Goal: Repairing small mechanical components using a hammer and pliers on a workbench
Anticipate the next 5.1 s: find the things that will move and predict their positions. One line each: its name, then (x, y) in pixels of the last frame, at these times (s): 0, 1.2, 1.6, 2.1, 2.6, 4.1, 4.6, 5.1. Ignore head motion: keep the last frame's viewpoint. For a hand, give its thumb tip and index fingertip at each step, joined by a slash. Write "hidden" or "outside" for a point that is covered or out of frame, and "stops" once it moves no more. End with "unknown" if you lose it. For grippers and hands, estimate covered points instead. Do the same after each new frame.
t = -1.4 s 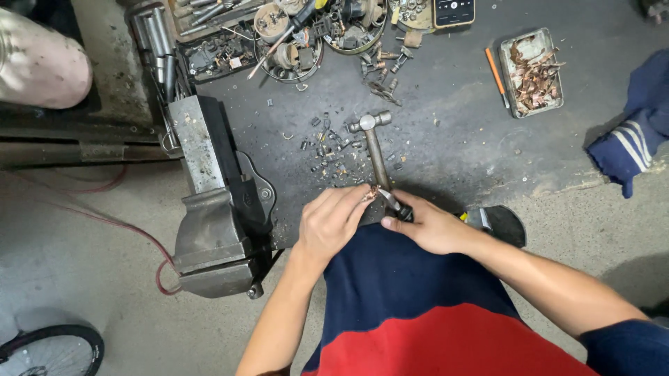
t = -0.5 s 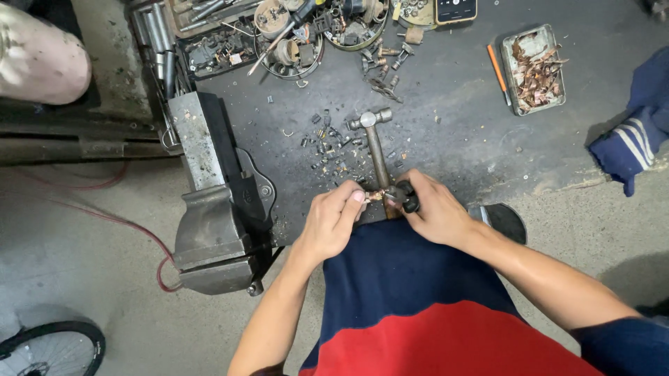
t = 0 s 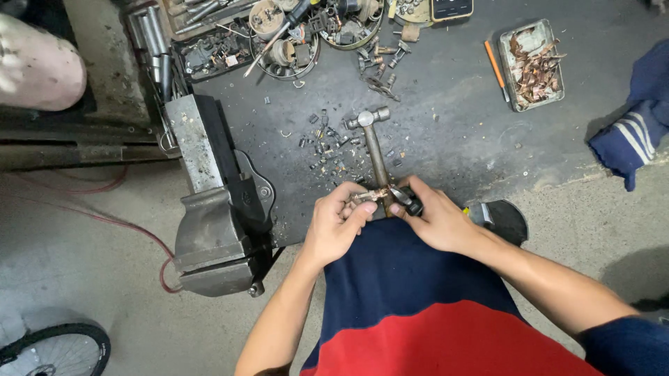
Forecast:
black-handled cutting pliers: (406, 200) (404, 205) (406, 206) (409, 206) (411, 208) (420, 226) (417, 225) (411, 218)
small copper and brass component: (371, 195) (371, 198) (374, 200) (374, 209) (373, 214) (391, 231) (392, 219) (388, 223)
left hand: (370, 202)/(370, 201) (372, 203)/(372, 192) (373, 204)/(373, 194) (373, 216)/(370, 196) (371, 227)/(379, 205) (391, 235)/(404, 235) (395, 225)/(385, 213) (369, 215)/(385, 233)
right hand: (393, 212)/(398, 197) (389, 221)/(393, 210) (388, 221)/(391, 210) (393, 214)/(396, 197) (396, 216)/(400, 199) (400, 238)/(404, 223) (394, 240)/(400, 229) (401, 223)/(401, 207)

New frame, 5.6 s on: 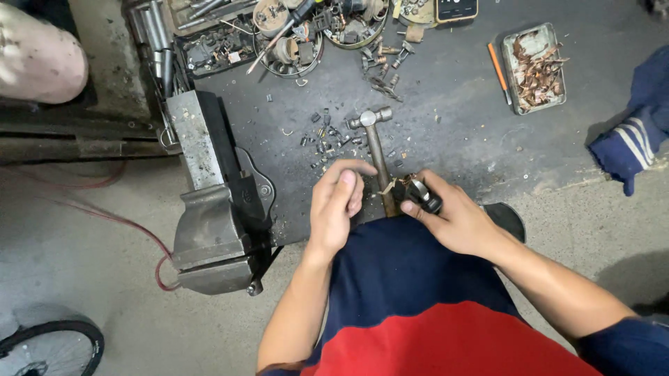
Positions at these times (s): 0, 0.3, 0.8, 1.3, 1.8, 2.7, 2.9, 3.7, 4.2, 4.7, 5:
black-handled cutting pliers: (420, 193) (421, 176) (426, 168) (417, 179) (407, 182) (433, 171) (409, 185) (377, 200) (368, 199) stops
small copper and brass component: (393, 185) (399, 158) (387, 158) (377, 184) (368, 188) (369, 184) (359, 203) (347, 208) (336, 207) stops
left hand: (354, 176)/(377, 172) (390, 161)/(391, 162) (390, 165)/(401, 166) (395, 185)/(389, 173) (388, 191)/(374, 175) (390, 171)/(385, 158) (375, 200)/(368, 183) (354, 213)/(351, 199) (344, 206)/(343, 200) stops
right hand: (404, 205)/(413, 192) (407, 191)/(416, 179) (416, 178)/(420, 149) (430, 201)/(418, 159) (431, 198)/(428, 177) (454, 192)/(450, 160) (434, 187)/(426, 166) (395, 188)/(395, 179) (370, 215)/(372, 204) (384, 187)/(375, 172) (382, 188)/(385, 187)

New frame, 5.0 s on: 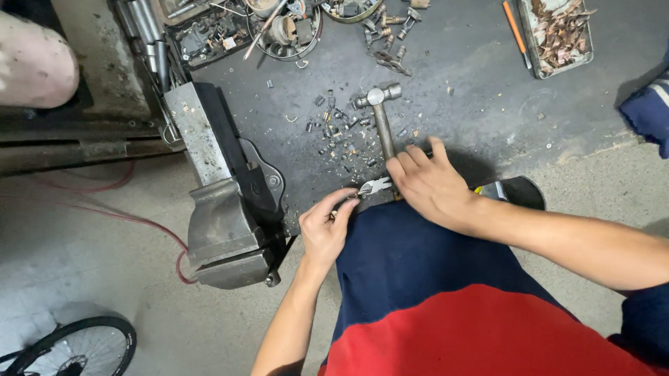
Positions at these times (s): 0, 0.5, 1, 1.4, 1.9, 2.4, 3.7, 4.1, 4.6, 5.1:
black-handled cutting pliers: (385, 184) (384, 190) (397, 175) (393, 177) (400, 192) (398, 175) (454, 137) stops
ball-peen hammer: (384, 131) (384, 131) (384, 131) (384, 131) (384, 131) (384, 131) (386, 137) (365, 140) (237, 155) (228, 151)
small copper and brass component: (349, 201) (353, 201) (351, 189) (372, 186) (376, 200) (374, 194) (251, 179) (184, 153) (203, 146) (201, 147)
left hand: (356, 200)/(356, 191) (360, 201)/(361, 193) (337, 183)/(345, 185) (361, 184)/(367, 191) (394, 197)/(383, 196) (385, 187)/(385, 193) (243, 185)/(249, 170) (179, 157)/(178, 148) (195, 153)/(198, 147) (198, 155)/(198, 158)
right hand: (398, 174)/(401, 172) (401, 183)/(402, 178) (409, 189)/(389, 156) (399, 187)/(391, 165) (379, 211)/(387, 182) (404, 185)/(403, 167) (385, 163)/(408, 153) (364, 161)/(370, 158) (263, 183)/(275, 176) (252, 176)/(260, 165)

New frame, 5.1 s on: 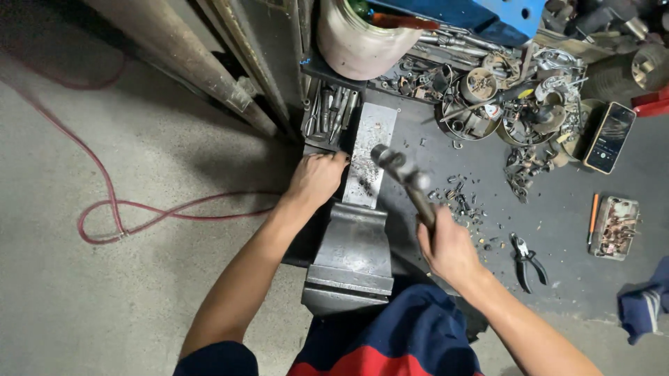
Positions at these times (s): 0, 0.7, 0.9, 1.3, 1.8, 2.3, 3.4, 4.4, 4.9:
ball-peen hammer: (415, 193) (424, 194) (458, 224) (426, 196) (419, 196) (426, 193) (439, 215) stops
small copper and brass component: (350, 161) (348, 159) (348, 160) (350, 162) (347, 164) (350, 164) (532, 292) (551, 260) (512, 269)
left hand: (343, 166)/(338, 167) (342, 164)/(338, 163) (343, 164)/(336, 164) (345, 164)/(343, 158) (342, 166)/(337, 163) (342, 167)/(339, 163) (528, 296)/(520, 297) (555, 263)/(553, 267) (516, 275)/(522, 261)
right hand: (422, 227)/(428, 218) (430, 238)/(442, 236) (432, 232)/(432, 236) (428, 237)/(438, 237) (425, 234)/(428, 218) (433, 233)/(433, 220) (551, 285)/(538, 284) (585, 263)/(578, 258) (529, 237)/(524, 224)

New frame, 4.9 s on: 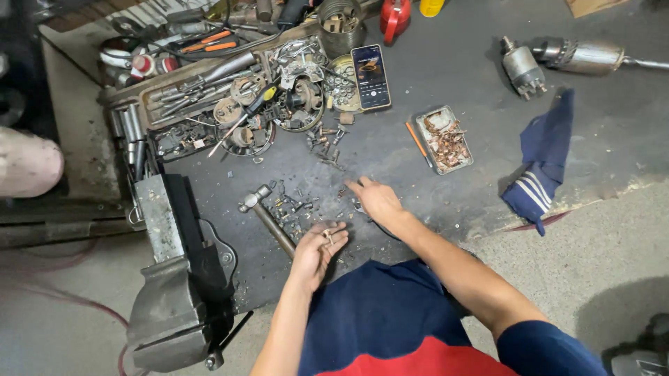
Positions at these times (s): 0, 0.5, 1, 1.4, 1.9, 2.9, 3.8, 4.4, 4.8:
black-handled cutting pliers: (359, 206) (359, 206) (359, 206) (359, 206) (359, 206) (359, 206) (377, 215) (336, 253) (323, 274)
small copper and brass component: (327, 236) (318, 249) (322, 256) (314, 256) (301, 258) (225, 279) (239, 291) (251, 292) (245, 292)
left hand: (331, 240)/(337, 224) (325, 254)/(323, 239) (333, 264)/(326, 247) (317, 260)/(316, 250) (303, 263)/(298, 250) (218, 284)/(230, 268) (241, 300)/(237, 285) (254, 301)/(250, 287) (263, 292)/(256, 281)
right hand: (359, 195)/(350, 186) (422, 154)/(426, 151) (338, 260)/(334, 241) (328, 253)/(323, 251) (310, 247)/(314, 257) (320, 248)/(328, 237) (380, 234)/(393, 217) (323, 261)/(318, 244) (339, 284)/(308, 245)

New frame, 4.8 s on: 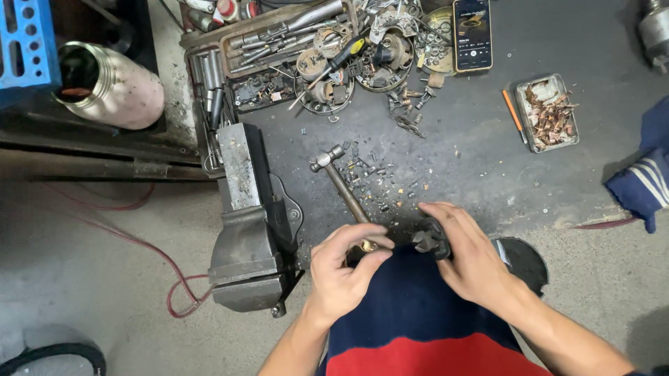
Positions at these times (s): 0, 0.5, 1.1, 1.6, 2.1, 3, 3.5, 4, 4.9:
black-handled cutting pliers: (431, 240) (431, 244) (434, 252) (433, 261) (418, 199) (425, 247) (420, 224) (425, 236) (437, 292)
small copper and brass component: (369, 245) (393, 253) (395, 257) (397, 254) (387, 238) (390, 242) (374, 236) (384, 242) (399, 281)
left hand: (388, 248)/(380, 236) (391, 258)/(388, 232) (400, 263)/(400, 243) (399, 256)/(402, 242) (394, 246)/(398, 229) (389, 245)/(395, 237) (384, 239)/(384, 226) (386, 245)/(378, 232) (398, 285)/(393, 268)
right hand: (447, 252)/(422, 207) (465, 227)/(431, 199) (461, 245)/(437, 208) (431, 276)/(430, 254) (432, 218)/(426, 190) (434, 260)/(424, 233) (418, 236)/(409, 202) (444, 231)/(426, 196) (435, 316)/(440, 314)

